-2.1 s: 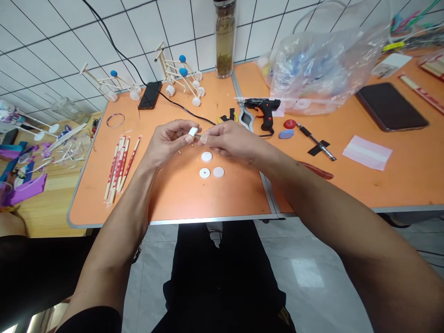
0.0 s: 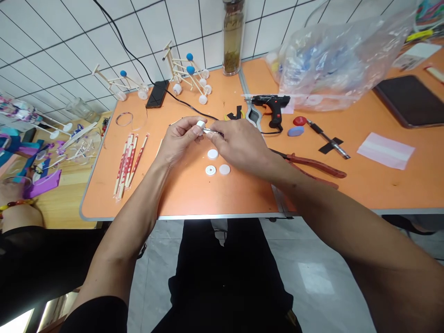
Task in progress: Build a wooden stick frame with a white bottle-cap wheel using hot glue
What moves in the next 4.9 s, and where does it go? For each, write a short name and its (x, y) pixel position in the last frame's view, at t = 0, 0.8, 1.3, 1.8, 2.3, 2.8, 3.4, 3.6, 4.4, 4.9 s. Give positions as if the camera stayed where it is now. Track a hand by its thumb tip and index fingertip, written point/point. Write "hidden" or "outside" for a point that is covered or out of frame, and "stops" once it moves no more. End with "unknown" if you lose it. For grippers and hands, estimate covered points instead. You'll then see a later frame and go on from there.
white bottle cap: (201, 125) (181, 113) (181, 112) (192, 117) (202, 121) (203, 120) (201, 119) (201, 118) (203, 120) (205, 123)
purple thread snips: (212, 132) (227, 161) (236, 168) stops
short wooden stick: hidden (224, 141) (215, 131) (205, 120) (207, 124) (208, 124) (207, 123) (207, 122) hidden hidden
left hand: (203, 127)/(205, 123) (176, 109)/(178, 112) (177, 107)/(181, 112) (190, 112)/(193, 115) (203, 117)/(203, 123) (204, 121)/(206, 124) (203, 121)/(207, 117) (202, 120)/(206, 119) (206, 123)/(211, 124) (209, 125)/(213, 125)
right hand: (209, 133)/(214, 144) (232, 157)/(237, 161) (227, 135)/(224, 138) (213, 124)/(209, 126) (213, 126)/(207, 127) (214, 125)/(208, 127) (210, 124)/(207, 127) (209, 123)/(208, 129) (209, 125)/(212, 135) (210, 125)/(212, 135)

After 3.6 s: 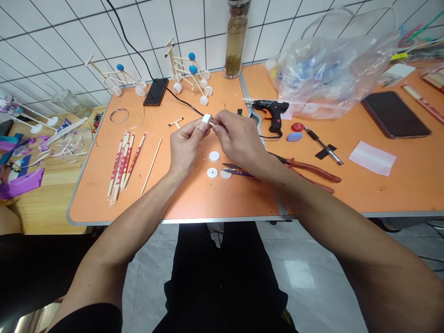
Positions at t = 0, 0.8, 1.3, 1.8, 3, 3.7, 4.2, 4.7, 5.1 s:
left hand: (209, 122)/(211, 121) (212, 125)/(216, 126) (215, 126)/(218, 127) (214, 125)/(216, 125) (207, 119)/(208, 128) (210, 122)/(211, 134) (214, 122)/(211, 132) (205, 118)/(206, 125) (203, 118)/(205, 122)
right hand: (213, 125)/(211, 131) (213, 127)/(216, 137) (213, 127)/(214, 137) (212, 123)/(214, 135) (215, 127)/(214, 133) (214, 128)/(213, 135) (215, 128)/(217, 138) (218, 126)/(218, 135) (216, 128)/(213, 132)

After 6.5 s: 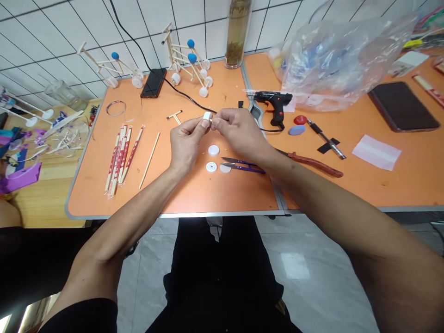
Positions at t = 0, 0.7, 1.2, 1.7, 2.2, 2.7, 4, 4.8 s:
white bottle cap: (207, 117) (208, 118) (207, 117) (196, 113) (189, 109) (195, 112) (195, 109) (195, 106)
purple thread snips: (243, 166) (243, 166) (243, 166) (243, 166) (241, 163) (245, 159) (206, 110) (212, 110)
short wooden stick: hidden (211, 121) (210, 119) (221, 141) stops
left hand: (211, 115)/(212, 123) (212, 114)/(211, 123) (209, 111)/(206, 122) (194, 106)/(195, 112) (183, 105)/(188, 101) (192, 108)/(196, 103) (194, 103)/(195, 110) (196, 104)/(199, 103)
right hand: (206, 116)/(212, 130) (211, 120)/(215, 128) (215, 122)/(213, 127) (228, 140)/(231, 145) (243, 162)/(245, 160) (245, 166)/(256, 166) (212, 118)/(213, 118) (210, 118)/(205, 125)

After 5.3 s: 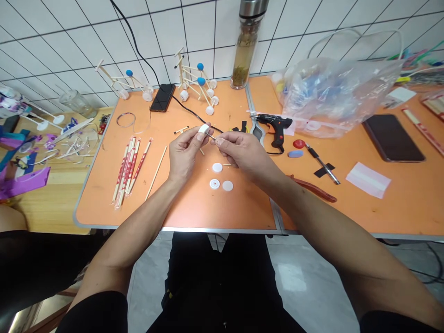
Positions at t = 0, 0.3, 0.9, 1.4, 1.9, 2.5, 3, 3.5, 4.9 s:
white bottle cap: (204, 130) (205, 131) (204, 137) (208, 137) (209, 137) (204, 135) (208, 137) (210, 139) (204, 130)
purple thread snips: (213, 139) (214, 140) (213, 144) (215, 144) (224, 149) (218, 141) (217, 144) (225, 149) (221, 142)
left hand: (206, 133)/(208, 127) (207, 137)/(206, 121) (211, 136)/(206, 133) (212, 139)/(207, 133) (214, 139)/(208, 133) (205, 128)/(205, 129) (212, 137)/(208, 132) (212, 140)/(209, 135) (209, 132)/(208, 124)
right hand: (209, 141)/(218, 149) (213, 140)/(216, 150) (219, 145)/(217, 151) (215, 148)/(219, 153) (214, 147)/(219, 156) (222, 145)/(219, 145) (220, 146)/(219, 149) (219, 147)/(220, 154) (219, 144)/(225, 151)

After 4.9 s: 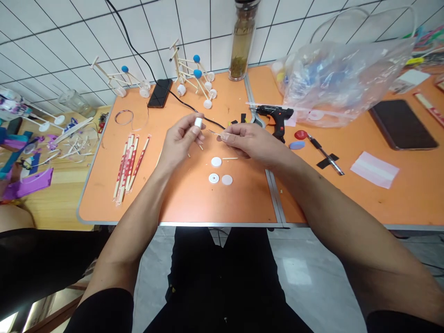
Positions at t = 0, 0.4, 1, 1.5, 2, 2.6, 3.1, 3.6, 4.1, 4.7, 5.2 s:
white bottle cap: (199, 123) (192, 122) (193, 123) (183, 122) (190, 126) (211, 156) (210, 155) stops
white bottle cap: (216, 162) (216, 162) hidden hidden (218, 152) (223, 136) (216, 139) (202, 129) stops
purple thread snips: (218, 135) (217, 156) (215, 163) (215, 163) (222, 148) (228, 124) (222, 127) (223, 126) (225, 134) (221, 134) (220, 134)
left hand: (204, 125)/(204, 118) (190, 119)/(196, 110) (193, 120)/(195, 113) (186, 117)/(184, 116) (195, 124)/(191, 118) (213, 160)/(221, 156) (226, 146)/(220, 133) (207, 131)/(209, 120) (203, 126)/(204, 124) (203, 125)/(205, 130) (205, 124)/(207, 128)
right hand: (216, 137)/(223, 144) (220, 162)/(217, 157) (218, 165)/(219, 164) (218, 164)/(216, 163) (219, 154)/(214, 151) (220, 136)/(226, 135) (212, 139)/(215, 138) (224, 114)/(219, 136) (219, 136)/(218, 132) stops

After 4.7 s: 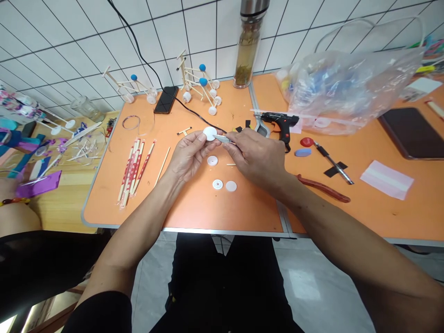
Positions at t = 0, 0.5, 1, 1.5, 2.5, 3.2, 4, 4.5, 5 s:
right hand: (225, 142)/(224, 139) (224, 142)/(223, 138) (223, 142)/(222, 139) (223, 142)/(222, 139) (225, 142)/(224, 138) (224, 142)/(223, 138) (225, 141)/(225, 140) (227, 141)/(225, 143) (223, 143)/(221, 147)

